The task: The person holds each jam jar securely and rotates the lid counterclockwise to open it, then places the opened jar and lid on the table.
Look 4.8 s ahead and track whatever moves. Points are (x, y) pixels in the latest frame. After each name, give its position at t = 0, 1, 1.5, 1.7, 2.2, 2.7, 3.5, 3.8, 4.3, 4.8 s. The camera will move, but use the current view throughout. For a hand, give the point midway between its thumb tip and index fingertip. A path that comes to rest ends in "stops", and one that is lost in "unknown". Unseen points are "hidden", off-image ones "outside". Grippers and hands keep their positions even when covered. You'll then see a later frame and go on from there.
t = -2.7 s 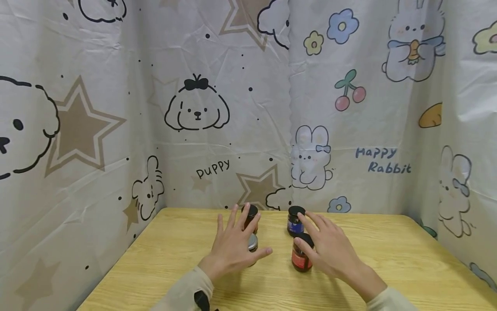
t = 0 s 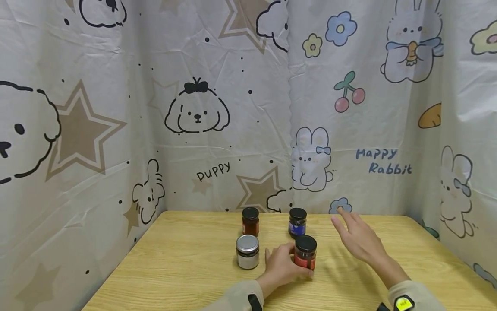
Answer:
red-labeled jam jar with black lid: (305, 253) (307, 252) (306, 249) (306, 246) (308, 245) (304, 239) (293, 234) stops
left hand: (306, 257) (307, 256) (307, 254) (307, 251) (307, 249) (302, 245) (293, 236) (291, 236) stops
right hand: (332, 211) (322, 217) (320, 216) (319, 215) (314, 216) (307, 218) (301, 222) (301, 222) (300, 226) (299, 226)

